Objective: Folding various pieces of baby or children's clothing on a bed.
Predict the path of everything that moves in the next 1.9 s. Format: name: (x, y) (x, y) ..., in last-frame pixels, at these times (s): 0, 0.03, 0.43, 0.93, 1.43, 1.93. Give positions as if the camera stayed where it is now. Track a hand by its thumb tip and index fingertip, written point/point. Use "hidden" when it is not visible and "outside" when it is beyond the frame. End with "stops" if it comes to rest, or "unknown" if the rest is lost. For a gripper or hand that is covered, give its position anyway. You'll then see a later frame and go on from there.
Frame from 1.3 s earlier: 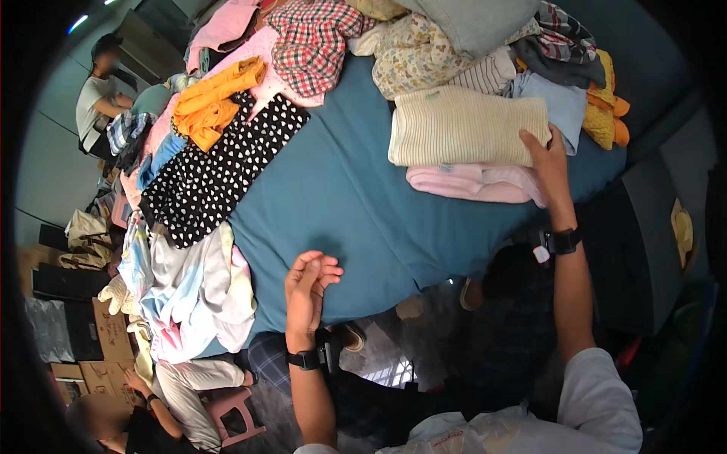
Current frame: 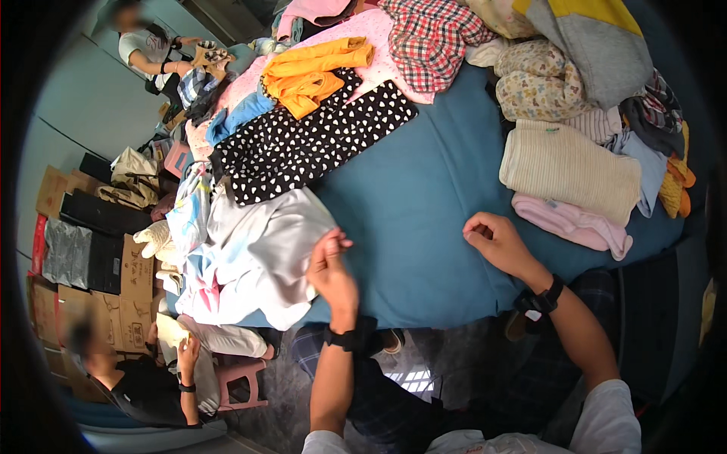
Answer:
white garment with pastel pink and blue patches: (261, 254) (263, 254) (269, 262) (242, 261) stops
left hand: (325, 238)/(328, 226) (338, 237)/(341, 225) (359, 236)/(370, 230) (226, 289)/(221, 280) (260, 263)/(261, 247) (375, 235)/(383, 234)
right hand: (467, 236)/(467, 234) (466, 237)/(467, 234) (469, 233)/(468, 233) (468, 233)/(468, 232) (470, 234)/(469, 233) (522, 204)/(517, 188)

